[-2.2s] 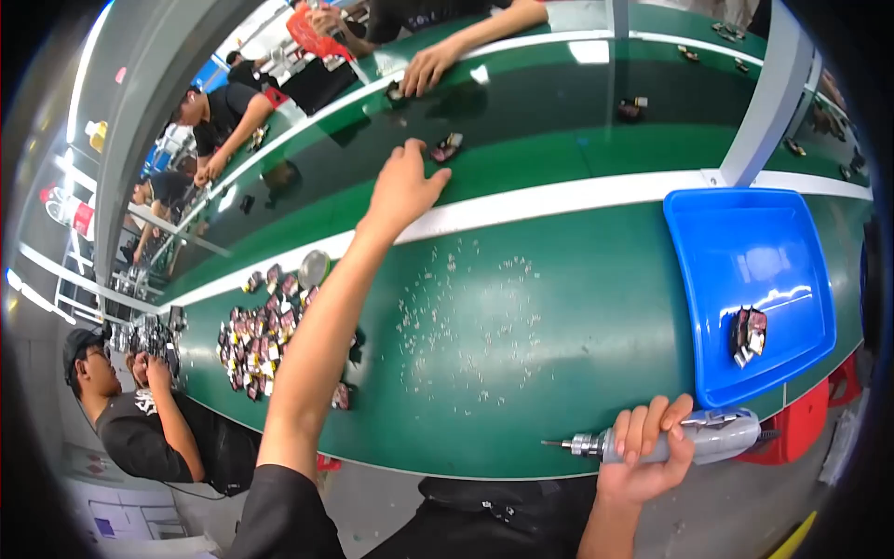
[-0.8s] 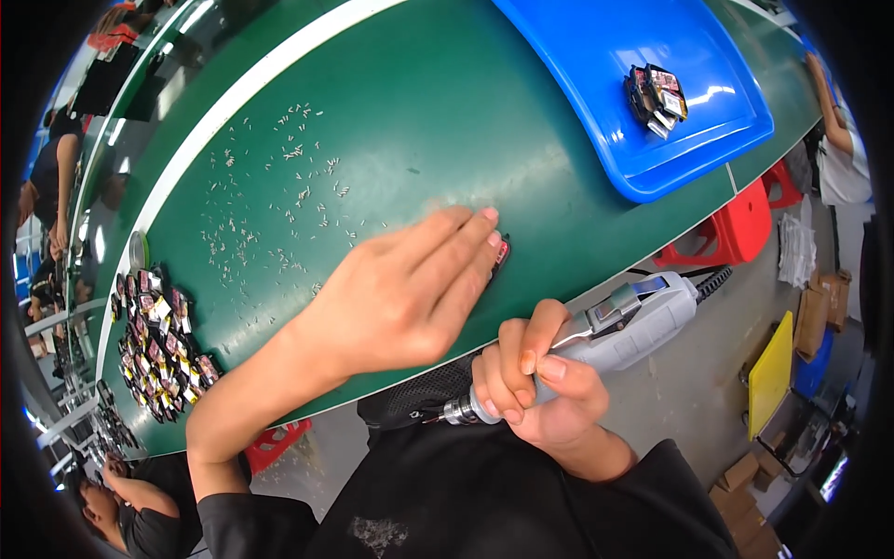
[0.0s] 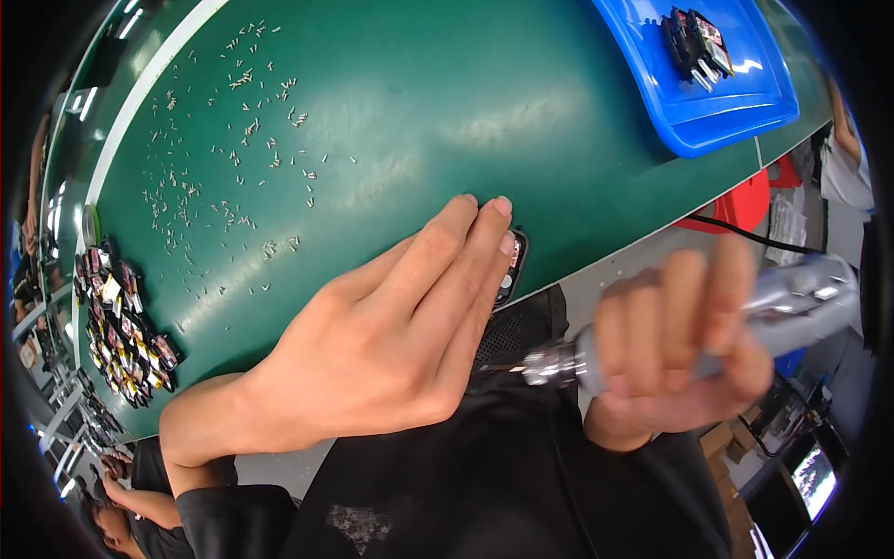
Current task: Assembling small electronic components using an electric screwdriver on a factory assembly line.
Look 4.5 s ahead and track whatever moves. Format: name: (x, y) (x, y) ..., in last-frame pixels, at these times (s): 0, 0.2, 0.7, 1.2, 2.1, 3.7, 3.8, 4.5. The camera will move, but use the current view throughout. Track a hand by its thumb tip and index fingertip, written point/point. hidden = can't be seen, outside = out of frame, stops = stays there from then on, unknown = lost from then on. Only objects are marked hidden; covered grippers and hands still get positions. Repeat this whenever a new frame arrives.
grey electric screwdriver: (705, 333) (712, 289) (693, 235) (678, 236) (662, 215) (540, 338) (536, 346) (510, 335)
small black electronic module: (511, 266) (504, 265) (510, 263) (513, 260) (151, 294) hidden hidden hidden
left hand: (447, 298)/(484, 238) (437, 297)/(479, 240) (428, 294)/(473, 245) (432, 297)/(466, 248) (153, 316)/(115, 280) (284, 364)/(303, 367) (284, 366)/(306, 370) (342, 352)/(339, 362)
right hand: (744, 348)/(725, 329) (822, 296)/(798, 268) (815, 221)/(780, 208) (805, 251)/(768, 240) (701, 201)/(691, 196) (731, 311)/(701, 243) (725, 337)/(700, 257) (678, 351)/(665, 282)

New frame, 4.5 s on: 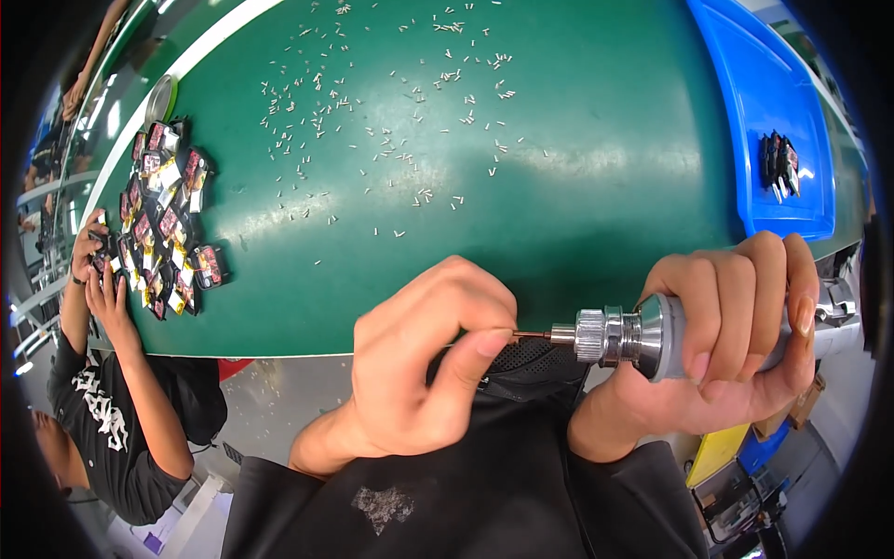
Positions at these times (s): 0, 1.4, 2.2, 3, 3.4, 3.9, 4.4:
grey electric screwdriver: (712, 333) (730, 259) (731, 341) (726, 336) (783, 327) (784, 301) (796, 300)
small black electronic module: hidden outside (676, 247) (683, 272) (669, 281) stops
left hand: (502, 325)/(501, 335) outside (579, 251)/(650, 219) (615, 279)/(652, 250) (603, 264)/(647, 249) (597, 275)/(644, 253) (597, 281)/(641, 254)
right hand: (810, 340)/(802, 313) (713, 245)/(702, 244) (719, 337)/(705, 336) (721, 345)/(706, 330) (843, 342)/(835, 324) (841, 319)/(830, 311) (837, 333)/(818, 315)

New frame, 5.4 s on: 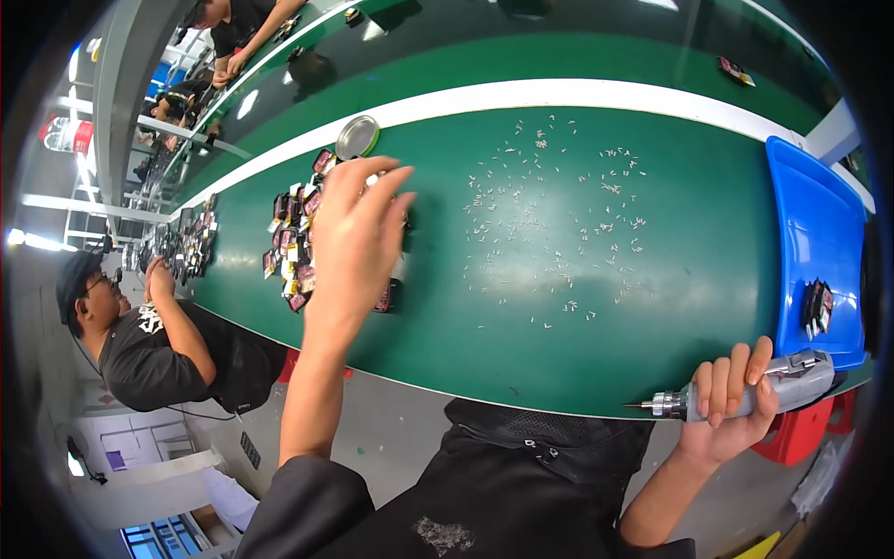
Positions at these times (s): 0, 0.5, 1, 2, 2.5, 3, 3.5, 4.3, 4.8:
grey electric screwdriver: (747, 393) (746, 390) (739, 395) (740, 428) (742, 431) (760, 420) (764, 419) (744, 402) (740, 437)
small black electronic module: (735, 71) (735, 71) (735, 71) (735, 71) (735, 71) (735, 71) (735, 71) (660, 61) (723, 378)
left hand: (402, 197)/(404, 171) (461, 184)/(466, 175) (552, 326)/(555, 326) (620, 394)/(620, 410) (628, 400)/(619, 406) (624, 401)/(623, 402) (645, 367)/(660, 327) (649, 77)/(648, 54) (657, 384)/(707, 361)
right hand: (765, 378)/(756, 377) (764, 381)/(751, 384) (771, 383)/(757, 383) (801, 428)/(795, 416) (802, 432)/(796, 421) (799, 416)/(791, 410) (782, 400)/(772, 397) (746, 390)/(732, 392) (737, 442)/(725, 440)

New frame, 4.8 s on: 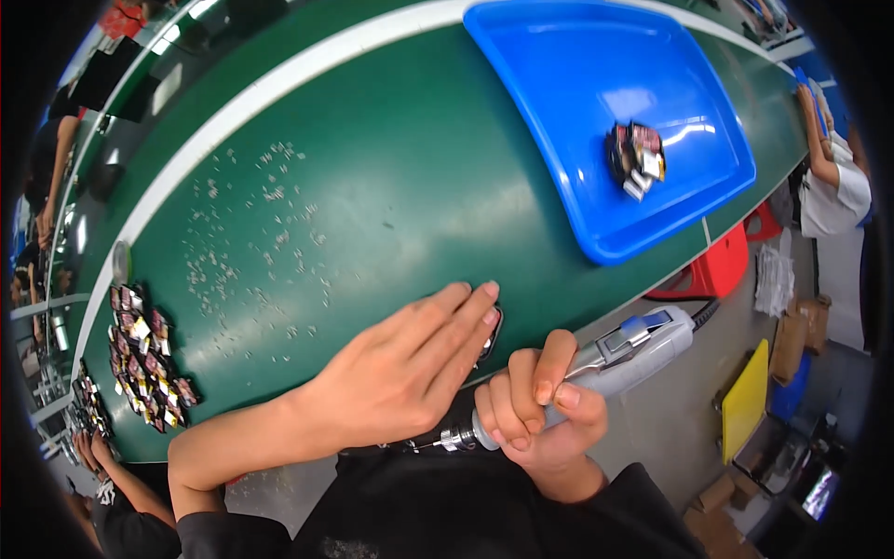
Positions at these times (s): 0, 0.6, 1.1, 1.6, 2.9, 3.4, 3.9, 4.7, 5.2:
grey electric screwdriver: (573, 380) (555, 391) (557, 393) (556, 393) (587, 359) (560, 370) (599, 335) (557, 338) (550, 343)
small black electronic module: (490, 333) (492, 341) (490, 348) (486, 351) (467, 359) (468, 368) (206, 382) hidden hidden
left hand: (439, 358)/(482, 310) (450, 361)/(470, 334) (451, 365)/(472, 334) (445, 367)/(469, 334) (422, 379)/(452, 347) (436, 374)/(458, 347) (242, 382)/(212, 350) (194, 261)/(185, 241) (186, 268)/(176, 268)
right hand: (568, 389)/(550, 392) (540, 391)/(524, 390) (541, 390)/(526, 388) (545, 387)/(529, 385) (670, 363)/(649, 359) (633, 387)/(608, 367) (625, 336)/(621, 318) (562, 335)/(554, 332) (562, 338)/(551, 336)

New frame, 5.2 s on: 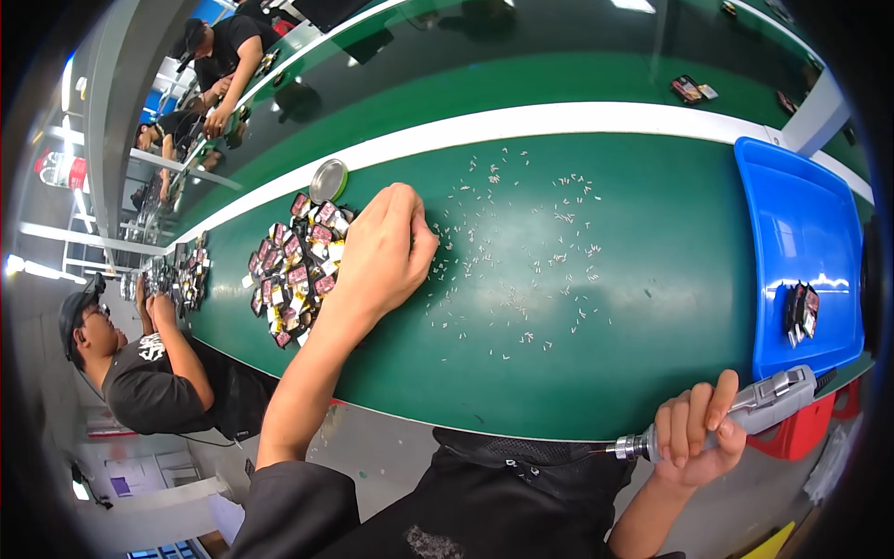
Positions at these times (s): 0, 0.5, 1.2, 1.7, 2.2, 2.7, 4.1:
grey electric screwdriver: (715, 422) (716, 424) (691, 449) (689, 450) (708, 423) (722, 415) (688, 465)
small black electronic module: (691, 91) (691, 91) (691, 91) (691, 91) (691, 91) (691, 91) (707, 384)
left hand: (419, 220)/(412, 215) (421, 241)/(419, 233) (541, 419)/(551, 439) (562, 428)/(552, 433) (572, 402)/(580, 389) (566, 102)/(557, 89) (624, 377)/(653, 358)
right hand: (726, 421)/(716, 418) (728, 423)/(719, 420) (756, 453)/(755, 435) (750, 451)/(752, 435) (768, 419)/(762, 408) (733, 395)/(722, 395) (673, 462)/(662, 460)

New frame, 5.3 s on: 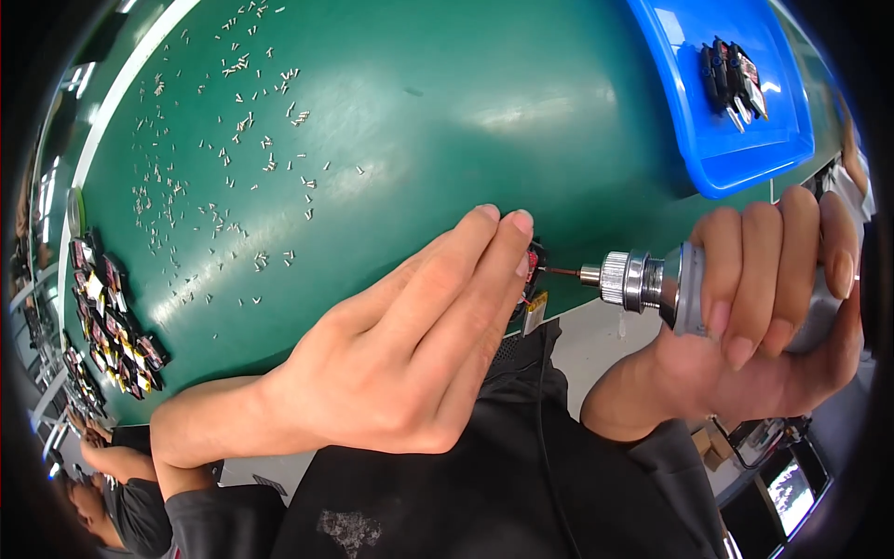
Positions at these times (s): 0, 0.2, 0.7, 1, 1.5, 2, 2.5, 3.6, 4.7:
grey electric screwdriver: (747, 291) (737, 274) (733, 282) (777, 288) (663, 266) (659, 274) (654, 293) (647, 398) (695, 290)
left hand: (451, 289)/(490, 248) (449, 295)/(490, 249) (458, 304)/(482, 255) (460, 334)/(462, 283) (99, 320)/(76, 300) (143, 220)/(135, 204) (189, 315)/(176, 319) (350, 409)/(380, 422) (205, 270)/(170, 231)
right hand: (852, 330)/(837, 284) (846, 295)/(825, 261) (848, 324)/(811, 307) (832, 336)/(817, 294) (702, 258)/(680, 247) (682, 263)/(663, 257) (694, 274)/(671, 268) (797, 431)/(795, 375) (761, 254)/(738, 252)

